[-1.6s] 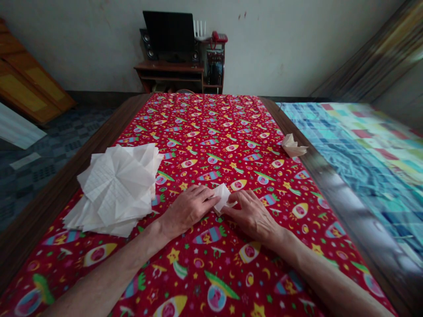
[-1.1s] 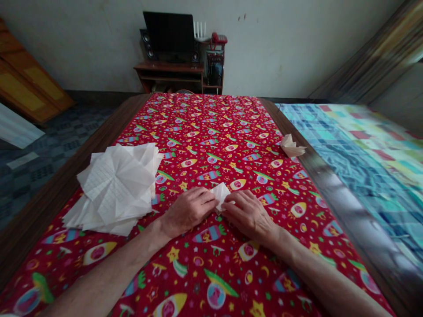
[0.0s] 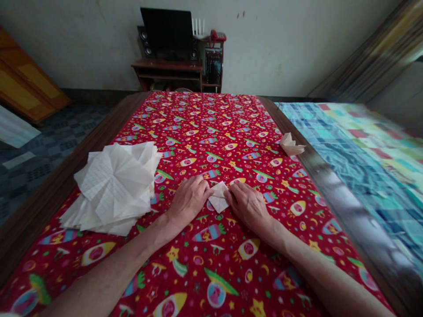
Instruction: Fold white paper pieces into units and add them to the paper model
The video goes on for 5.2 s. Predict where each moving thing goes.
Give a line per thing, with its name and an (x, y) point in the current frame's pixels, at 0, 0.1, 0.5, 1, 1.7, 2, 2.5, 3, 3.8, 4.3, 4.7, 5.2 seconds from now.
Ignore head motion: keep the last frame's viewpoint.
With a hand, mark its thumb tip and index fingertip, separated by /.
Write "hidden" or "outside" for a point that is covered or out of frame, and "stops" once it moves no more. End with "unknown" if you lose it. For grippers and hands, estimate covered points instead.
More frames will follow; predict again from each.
small folded white paper piece: (219, 196) (218, 196) (219, 197) (219, 197) (221, 198) (225, 196) (220, 187) (226, 189) (224, 189) (225, 184) stops
left hand: (213, 190)/(206, 192) (213, 190)/(206, 192) (217, 190)/(208, 190) (215, 191)/(207, 187) (216, 192)/(207, 195) (220, 188)/(218, 195) (212, 197)/(214, 187) (211, 194)/(219, 189) (212, 199)/(222, 193) (219, 194)/(218, 191) (218, 191)/(218, 191) (216, 183)/(213, 188)
right hand: (227, 191)/(231, 197) (226, 191)/(232, 197) (227, 191)/(232, 196) (227, 195)/(232, 196) (231, 195)/(233, 197) (220, 203)/(218, 189) (228, 199)/(227, 192) (234, 197)/(233, 197) (234, 203)/(227, 196) (234, 194)/(227, 194) (232, 198)/(227, 194) (234, 187)/(233, 189)

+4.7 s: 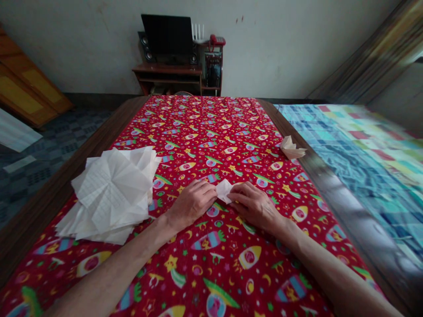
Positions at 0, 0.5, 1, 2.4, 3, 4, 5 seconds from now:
small folded white paper piece: (224, 191) (224, 188) (225, 188) (222, 187) (218, 183) (217, 196) (220, 202)
left hand: (217, 197)/(218, 197) (216, 188)/(213, 194) (217, 186)/(213, 188) (207, 195)/(211, 186) (213, 191)/(213, 174) (212, 199)/(215, 198) (213, 198)/(209, 203)
right hand: (232, 204)/(227, 199) (234, 192)/(234, 195) (233, 192)/(236, 196) (229, 196)/(228, 193) (228, 188)/(229, 192) (227, 201)/(223, 198) (227, 199)/(230, 204)

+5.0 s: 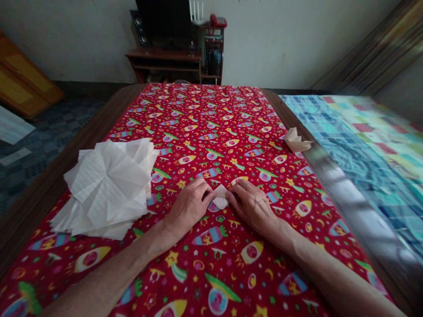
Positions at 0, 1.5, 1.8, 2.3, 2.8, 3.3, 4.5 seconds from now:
small folded white paper piece: (221, 196) (220, 197) (221, 197) (220, 190) (212, 183) (218, 183) (217, 191)
left hand: (214, 192)/(210, 197) (213, 193)/(207, 195) (215, 194)/(208, 194) (216, 193)/(207, 199) (202, 188)/(205, 190) (215, 189)/(214, 190) (209, 189)/(206, 194)
right hand: (229, 193)/(232, 199) (229, 196)/(233, 199) (225, 195)/(234, 198) (229, 192)/(233, 199) (226, 198)/(224, 189) (226, 191)/(225, 192) (225, 187)/(230, 192)

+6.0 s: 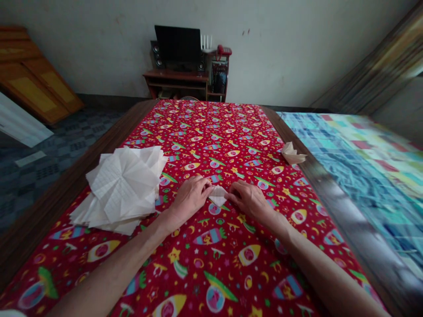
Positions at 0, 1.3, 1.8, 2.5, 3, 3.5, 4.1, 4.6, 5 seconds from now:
small folded white paper piece: (218, 195) (221, 187) (217, 185) (215, 190) (220, 191) (216, 191) (219, 191) (218, 187) (216, 192)
left hand: (212, 187)/(210, 189) (209, 182)/(210, 187) (195, 179)/(197, 185) (206, 187)/(204, 181) (212, 205)/(223, 193) (208, 210)/(216, 194) (204, 193)/(208, 188) (204, 191)/(208, 175) (207, 185)/(207, 174)
right hand: (227, 195)/(232, 196) (235, 184)/(235, 187) (237, 186)/(237, 189) (234, 187)/(235, 192) (235, 187)/(236, 190) (221, 220)/(216, 197) (230, 202)/(225, 199) (228, 196)/(228, 199) (221, 203)/(220, 204)

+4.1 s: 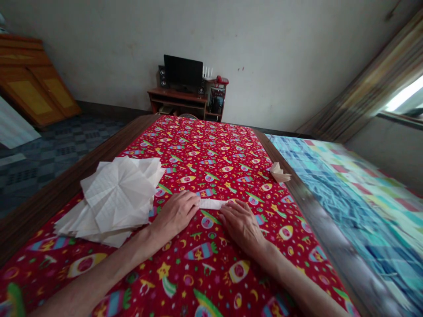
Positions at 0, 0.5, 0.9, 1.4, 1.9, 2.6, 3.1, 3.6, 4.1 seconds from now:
small folded white paper piece: (212, 204) (212, 201) (209, 205) (211, 216) (214, 213) (213, 216) (212, 206) (213, 210) (292, 162)
left hand: (198, 206)/(202, 201) (197, 204)/(203, 189) (201, 198)/(202, 188) (201, 202)/(210, 193) (208, 209)/(213, 202) (216, 208)/(220, 210) (214, 200)/(215, 203) (215, 203)/(219, 208) (215, 204)/(214, 209)
right hand: (222, 215)/(218, 212) (221, 209)/(220, 213) (214, 217)/(213, 218) (214, 209)/(212, 205) (219, 208)/(220, 212) (217, 211)/(221, 216) (220, 210)/(217, 199) (219, 209)/(211, 206) (295, 163)/(293, 163)

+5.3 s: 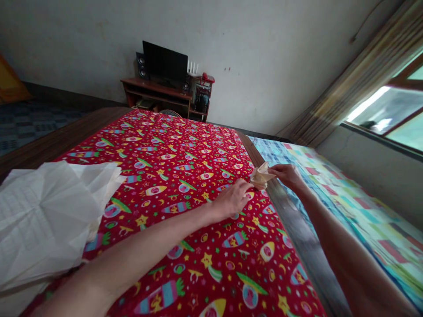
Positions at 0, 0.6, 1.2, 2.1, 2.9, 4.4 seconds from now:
left hand: (249, 198)/(255, 190) (266, 191)/(269, 193) (267, 191)/(270, 190) (254, 182)/(257, 171) (253, 180)/(260, 170) (214, 188)/(229, 177)
right hand: (269, 171)/(268, 173) (272, 172)/(267, 173) (270, 174)/(266, 176) (265, 179)/(260, 178) (261, 178)/(260, 181) unknown

